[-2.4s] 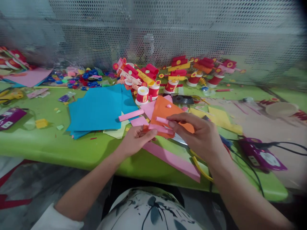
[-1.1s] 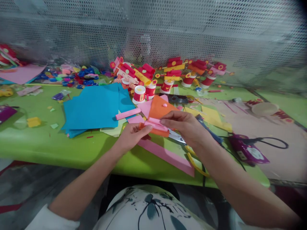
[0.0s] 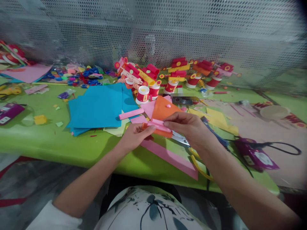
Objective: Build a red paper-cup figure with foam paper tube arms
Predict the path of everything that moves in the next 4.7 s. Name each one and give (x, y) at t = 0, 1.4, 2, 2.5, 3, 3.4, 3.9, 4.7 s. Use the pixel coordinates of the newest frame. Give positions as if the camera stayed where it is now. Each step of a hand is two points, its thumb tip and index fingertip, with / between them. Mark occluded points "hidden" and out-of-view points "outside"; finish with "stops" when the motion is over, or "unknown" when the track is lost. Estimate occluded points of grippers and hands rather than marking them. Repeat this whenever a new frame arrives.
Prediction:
right hand: (162, 124)/(165, 122) (162, 125)/(162, 124) (171, 121)/(165, 120) (165, 125)/(163, 125) (165, 126)/(162, 125) (165, 127)/(161, 126) (164, 128)/(158, 127) (164, 125)/(158, 125)

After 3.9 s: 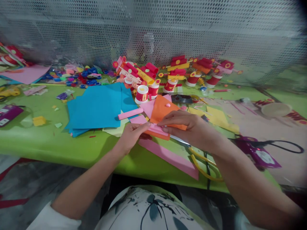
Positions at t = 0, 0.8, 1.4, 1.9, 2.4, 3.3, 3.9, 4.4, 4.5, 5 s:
orange tube with pink tube attached: (157, 133) (158, 130) (153, 128) (154, 129) (156, 129) (155, 122) (157, 118) (155, 123) (155, 123) (156, 125)
short pink paper tube: (157, 127) (156, 122) (152, 122) (152, 123) (154, 122) (154, 114) (158, 109) (154, 116) (155, 117) (157, 120)
left hand: (153, 122)/(151, 135) (155, 124)/(151, 136) (157, 123)/(156, 130) (155, 122)/(155, 129) (152, 119)/(150, 133) (143, 112)/(154, 118) (139, 113)/(141, 114) (146, 115)/(150, 112) (148, 117)/(151, 113) (152, 121)/(155, 116)
right hand: (163, 128)/(157, 126) (163, 124)/(157, 125) (160, 124)/(156, 124) (158, 126)/(155, 125) (162, 124)/(159, 123) (160, 126)/(157, 116) (164, 122)/(162, 114) (160, 126)/(157, 115) (161, 123)/(157, 113) (164, 118)/(158, 115)

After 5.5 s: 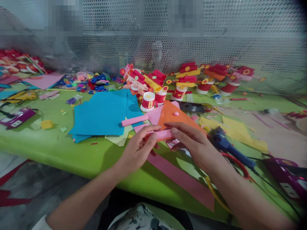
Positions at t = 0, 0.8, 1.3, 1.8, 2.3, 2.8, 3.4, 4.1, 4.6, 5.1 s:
orange tube with pink tube attached: (162, 137) (159, 138) (157, 131) (159, 133) (159, 131) (160, 131) (195, 128) (194, 163) (194, 163) (199, 161)
short pink paper tube: (163, 133) (162, 133) (156, 124) (158, 124) (157, 121) (160, 121) (199, 114) (199, 155) (198, 154) (203, 151)
long pink paper tube: (135, 120) (135, 120) (135, 120) (135, 120) (135, 120) (135, 120) (135, 120) (135, 120) (131, 115) (132, 114)
left hand: (157, 134)/(162, 127) (163, 141)/(160, 127) (158, 134)/(152, 122) (160, 140)/(153, 122) (158, 135)/(151, 122) (157, 135)/(150, 121) (149, 130)/(144, 117) (134, 122)/(136, 113) (128, 119)/(129, 113) (133, 118)/(132, 110)
right hand: (171, 128)/(164, 126) (172, 126)/(164, 125) (169, 136)/(165, 123) (167, 135)/(165, 127) (168, 137)/(164, 126) (169, 133)/(168, 128) (197, 136)/(195, 125) (196, 172)/(196, 159) (198, 173)/(195, 160) (204, 169)/(198, 155)

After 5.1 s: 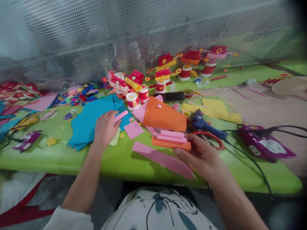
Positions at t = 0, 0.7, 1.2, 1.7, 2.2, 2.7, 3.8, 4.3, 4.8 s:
orange tube with pink tube attached: (171, 143) (169, 151) (172, 150) (184, 146) (174, 148) (159, 148) (155, 139) stops
short pink paper tube: (172, 134) (167, 146) (170, 144) (183, 140) (172, 142) (156, 141) (156, 131) stops
red paper cup with yellow patch: (132, 101) (132, 101) (132, 101) (132, 101) (132, 101) (132, 101) (131, 100) (126, 98) (125, 97)
long pink paper tube: (120, 116) (116, 116) (112, 116) stops
left hand: (120, 120)/(119, 112) (127, 118)/(130, 115) (133, 130)/(131, 123) (130, 128)/(130, 125) (129, 126)/(130, 125) (134, 124)/(134, 125) (134, 101)/(127, 93) (124, 92)/(122, 92) unknown
right hand: (174, 148)/(174, 138) (177, 155)/(175, 146) (178, 153)/(177, 145) (186, 151)/(190, 142) (179, 153)/(182, 144) (166, 151)/(164, 143) (171, 143)/(174, 132) (151, 122)/(154, 110) (128, 103)/(132, 100)

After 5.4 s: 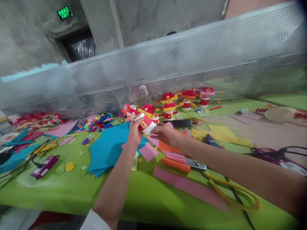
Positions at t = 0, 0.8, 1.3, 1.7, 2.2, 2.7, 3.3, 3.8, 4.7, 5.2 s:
red paper cup with yellow patch: (145, 124) (125, 125) (134, 126) (140, 127) (144, 128) (149, 132) (157, 138) (156, 138) (162, 146) (168, 150)
red paper cup: (151, 130) (143, 129) (146, 127) hidden hidden hidden (145, 128) stops
pink and red folded paper spring: hidden hidden hidden hidden hidden hidden hidden (191, 124) (180, 139) (179, 143)
left hand: (143, 117)/(142, 114) (124, 118)/(119, 117) (135, 120)/(132, 120) (149, 129)/(141, 119) (149, 126)/(144, 120) (153, 132)/(150, 123) (163, 140)/(160, 129) (163, 140)/(159, 129) (174, 153)/(169, 140) (181, 161)/(176, 144)
right hand: (150, 131)/(150, 127) (145, 122)/(145, 122) (145, 129)/(147, 124) (147, 130)/(148, 126) (200, 135)/(195, 132) (210, 171)/(204, 170) (194, 130)/(185, 129) (191, 128)/(190, 126) (184, 139)/(178, 135) (181, 145)/(178, 139)

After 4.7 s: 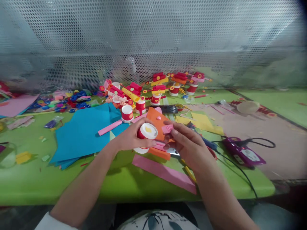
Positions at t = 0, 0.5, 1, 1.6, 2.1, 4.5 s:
red paper cup with yellow patch: (146, 135) (152, 141) (150, 151) (150, 160) (151, 160) (152, 139)
pink and red folded paper spring: (167, 129) (165, 133) (166, 135) (165, 139) (165, 137) (147, 119)
left hand: (158, 145)/(155, 128) (165, 154)/(161, 133) (159, 129)/(164, 133) (164, 138)/(167, 142) (165, 137)/(164, 142) (148, 124)/(150, 122)
right hand: (172, 130)/(165, 124) (168, 135)/(164, 128) (167, 138)/(166, 131) (167, 139)/(162, 134) (166, 141)/(163, 132) (209, 142)/(208, 137)

